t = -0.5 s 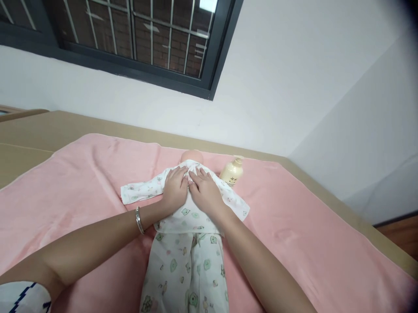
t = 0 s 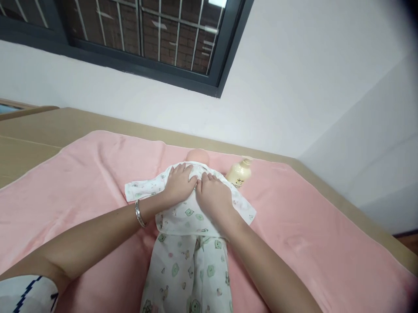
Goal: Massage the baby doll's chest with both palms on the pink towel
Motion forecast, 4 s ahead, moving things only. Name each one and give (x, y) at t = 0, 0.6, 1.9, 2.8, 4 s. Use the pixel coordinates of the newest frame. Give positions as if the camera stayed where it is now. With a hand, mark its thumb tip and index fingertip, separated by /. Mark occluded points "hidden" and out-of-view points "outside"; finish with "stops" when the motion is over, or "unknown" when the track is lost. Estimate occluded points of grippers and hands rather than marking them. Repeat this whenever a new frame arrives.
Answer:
left hand: (194, 175)/(193, 167) (189, 173)/(193, 167) (194, 175)/(194, 168) (197, 181)/(200, 174) (195, 175)/(194, 169)
right hand: (200, 179)/(203, 174) (195, 185)/(193, 172) (200, 184)/(201, 176) (203, 175)/(201, 172) (200, 183)/(199, 184)

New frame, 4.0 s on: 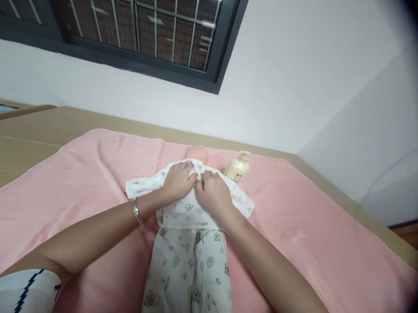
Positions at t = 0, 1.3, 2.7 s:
right hand: (200, 178)/(199, 179) (197, 175)/(197, 170) (194, 175)/(197, 175)

